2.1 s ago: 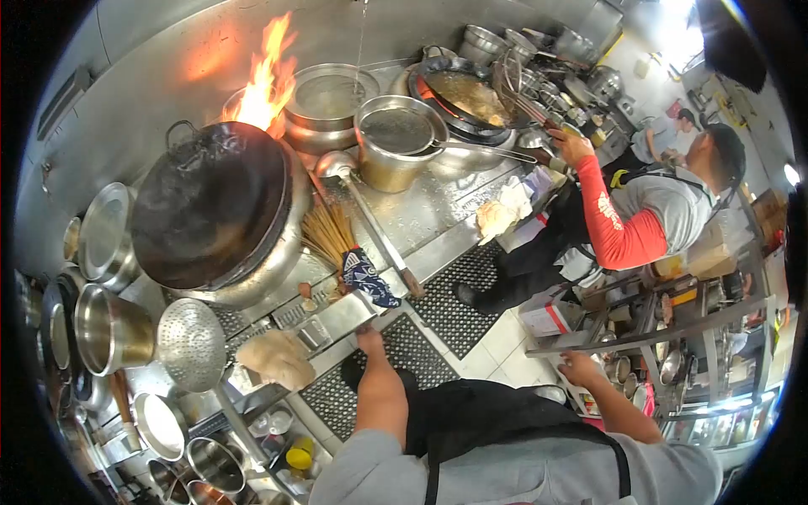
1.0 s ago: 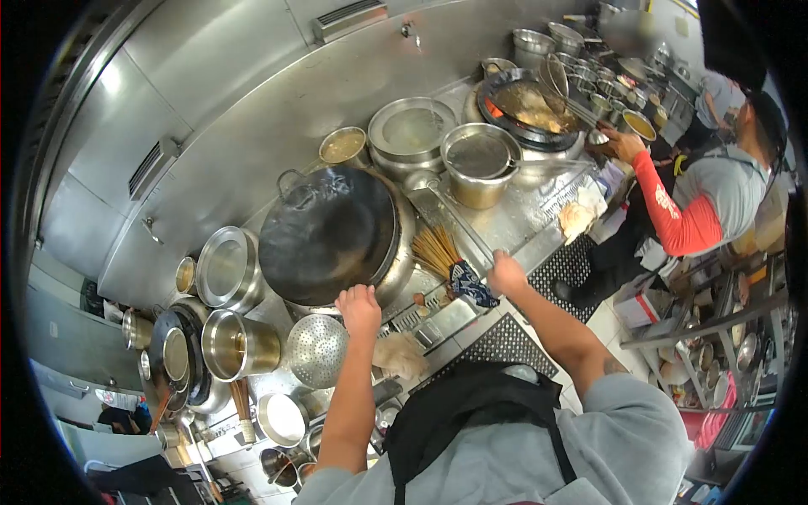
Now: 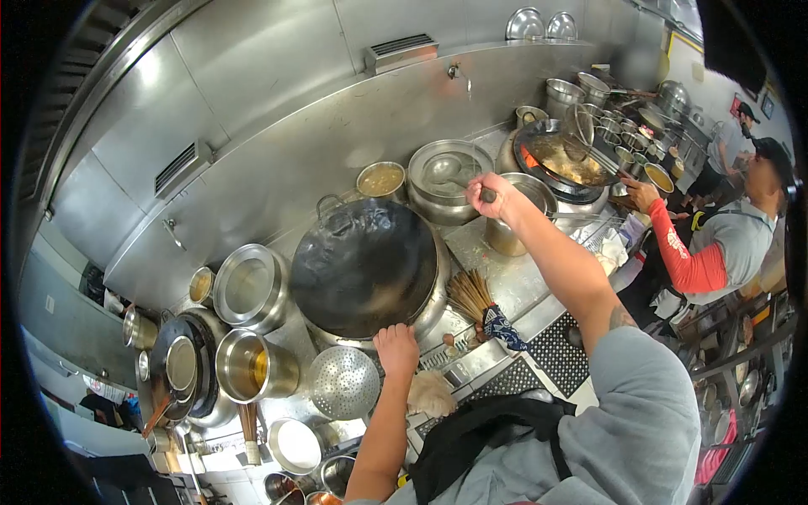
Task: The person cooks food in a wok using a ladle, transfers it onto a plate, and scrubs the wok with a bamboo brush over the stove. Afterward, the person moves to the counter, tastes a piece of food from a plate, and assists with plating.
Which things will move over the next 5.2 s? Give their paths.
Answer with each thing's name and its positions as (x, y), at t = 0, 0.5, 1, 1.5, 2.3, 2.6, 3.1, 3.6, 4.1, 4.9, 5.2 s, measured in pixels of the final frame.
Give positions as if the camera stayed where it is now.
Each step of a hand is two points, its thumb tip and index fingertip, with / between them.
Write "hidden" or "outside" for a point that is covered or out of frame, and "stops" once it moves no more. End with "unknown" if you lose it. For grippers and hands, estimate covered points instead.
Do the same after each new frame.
long-handled steel ladle: (462, 181) (452, 237) (432, 212) (460, 182) (473, 252) (455, 259) (466, 187) (478, 181) (439, 261) (484, 270) (500, 262)
left hand: (411, 330)/(405, 334) (411, 328)/(405, 334) (411, 340)/(404, 327) (413, 345)/(404, 328) (415, 345)/(403, 328) (417, 347)/(402, 328) (416, 344)/(401, 327) (414, 347)/(402, 327) (414, 346)/(400, 327) (433, 374)/(427, 358) (416, 330)/(407, 323)
right hand: (468, 182)/(472, 185) (474, 247)/(468, 254) (475, 270)/(477, 262) (461, 184)/(464, 183) (491, 278)/(496, 282) (479, 317)/(480, 319) (484, 234)/(485, 224) (477, 184)/(481, 186) (472, 304)/(474, 307) (529, 330)/(525, 308) (534, 315)/(532, 292)

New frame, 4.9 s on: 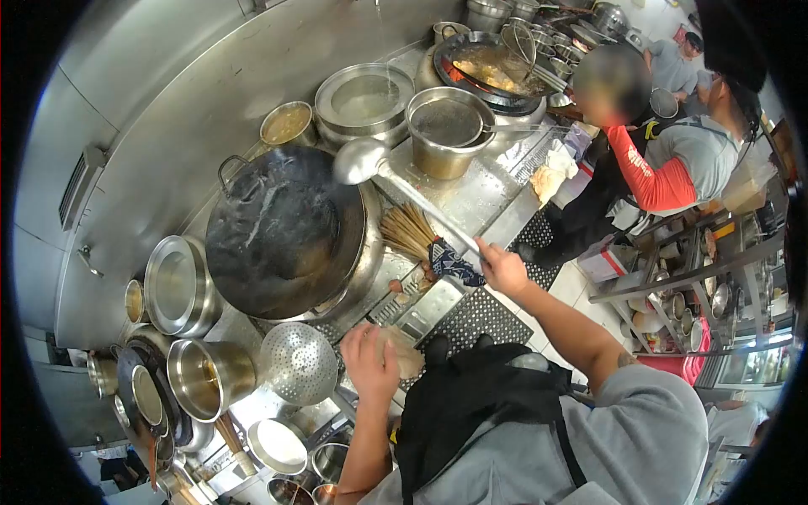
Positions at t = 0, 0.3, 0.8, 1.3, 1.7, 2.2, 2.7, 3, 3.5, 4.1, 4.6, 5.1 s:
long-handled steel ladle: (419, 202) (438, 190) (478, 225) hidden hidden hidden hidden hidden hidden hidden hidden hidden
left hand: (388, 344)/(375, 328) (355, 294)/(343, 287) (380, 304)/(362, 292) (602, 347)/(609, 339) (561, 389)/(560, 381) (605, 392)/(605, 385) (628, 436)/(628, 431) stops
right hand: (486, 264)/(477, 239) (487, 244)/(480, 219) (514, 267)/(524, 246) (575, 419)/(562, 408) (602, 452)/(591, 450) (611, 467)/(607, 462) (675, 500)/(673, 502) unknown

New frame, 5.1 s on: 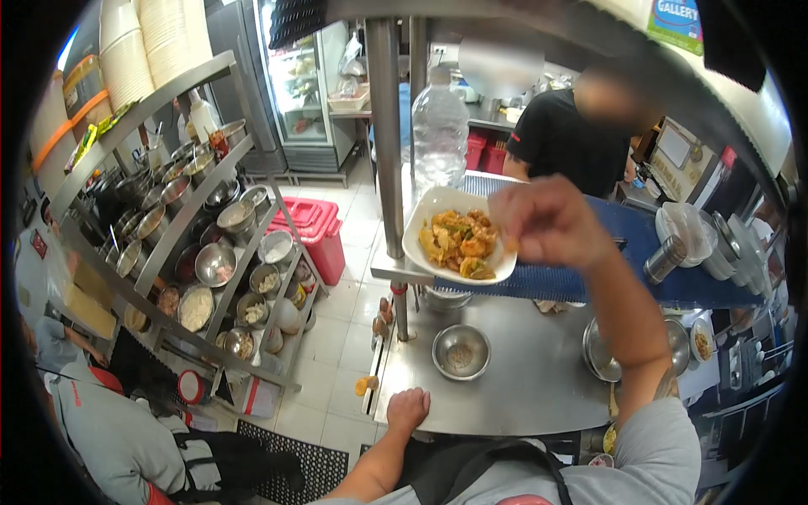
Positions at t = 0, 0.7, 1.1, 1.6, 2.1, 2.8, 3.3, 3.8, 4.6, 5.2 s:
left hand: (428, 395)/(418, 401) (430, 395)/(420, 400) (432, 398)/(418, 403) (336, 489)/(332, 487) outside unknown
right hand: (520, 256)/(509, 246) (594, 493)/(551, 497) (505, 499)/(480, 484) unknown

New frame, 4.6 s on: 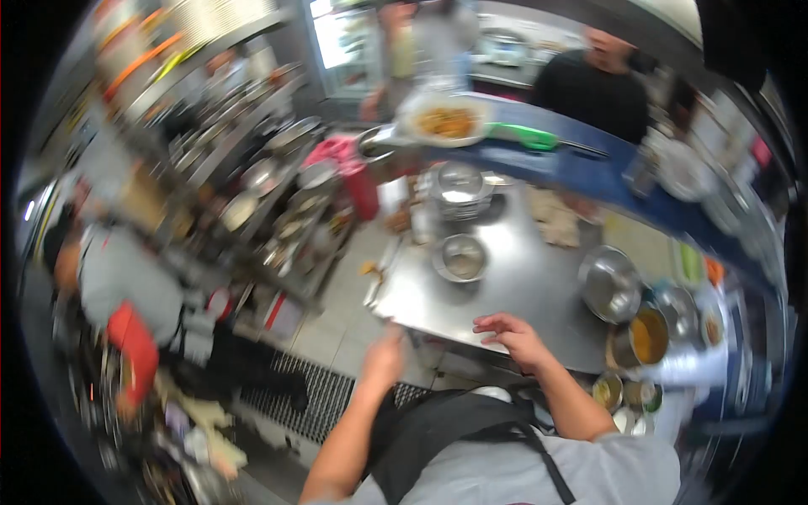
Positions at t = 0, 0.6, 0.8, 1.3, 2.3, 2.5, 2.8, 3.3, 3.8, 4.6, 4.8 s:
left hand: (402, 348)/(397, 325) (369, 409)/(361, 414) (378, 396)/(369, 399) (384, 393)/(375, 390) (450, 341)/(430, 329) stops
right hand: (495, 334)/(483, 328) (544, 329)/(547, 340) stops

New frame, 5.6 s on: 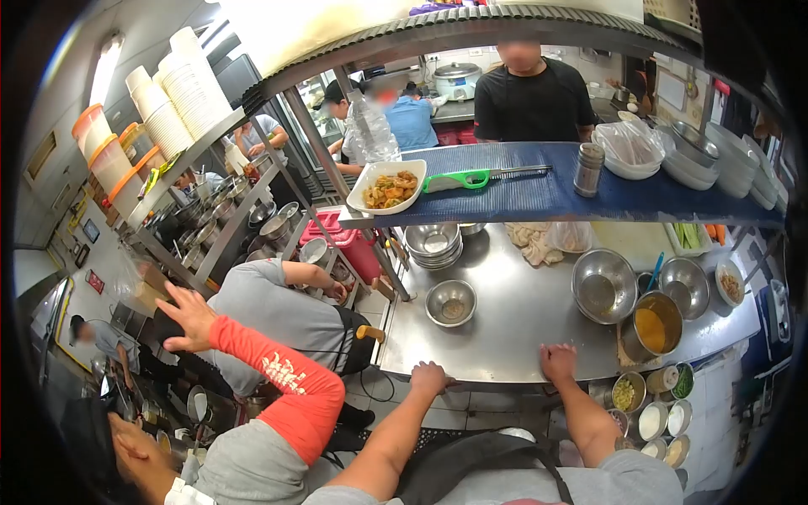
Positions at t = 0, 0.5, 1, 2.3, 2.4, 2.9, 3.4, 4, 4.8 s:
right hand: (543, 348)/(550, 357) (543, 348)/(551, 356) (544, 349)/(551, 357) (544, 347)/(550, 356) (544, 347)/(551, 356) (543, 347)/(550, 356) (543, 348)/(550, 357) (542, 348)/(549, 357) (373, 194)/(374, 191)

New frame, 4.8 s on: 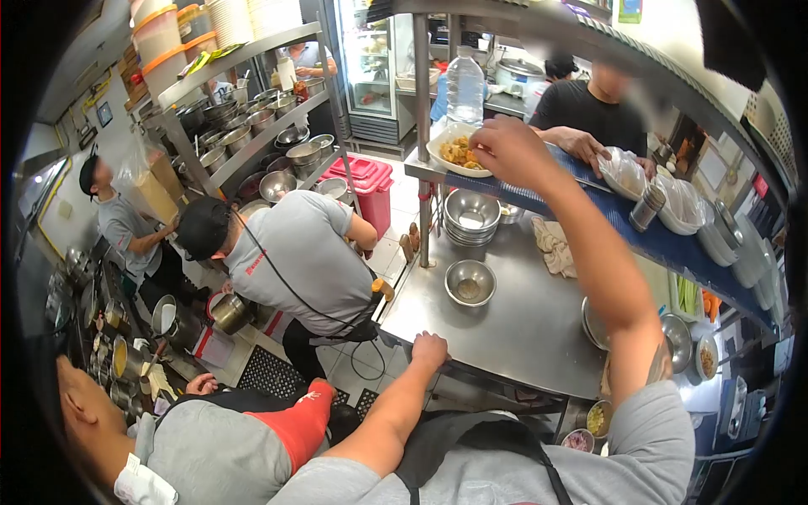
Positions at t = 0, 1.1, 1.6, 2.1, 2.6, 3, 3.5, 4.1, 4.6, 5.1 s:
long yellow-orange piece of stir-fry: hidden (456, 134) (465, 191) hidden hidden hidden hidden hidden hidden hidden
left hand: (446, 359)/(436, 350) (447, 358)/(437, 348) (447, 359)/(437, 349) (446, 347)/(439, 339) (443, 347)/(439, 341) (445, 355)/(436, 347) (434, 351)/(423, 337) (359, 388)/(341, 368) (324, 457)/(322, 463) (294, 435)/(296, 444)
right hand: (480, 151)/(479, 148) (459, 133)/(461, 130) (489, 168)/(490, 158) outside outside (484, 469)/(444, 463) outside (392, 373)/(390, 375) (469, 345)/(464, 344) (513, 335)/(518, 341)

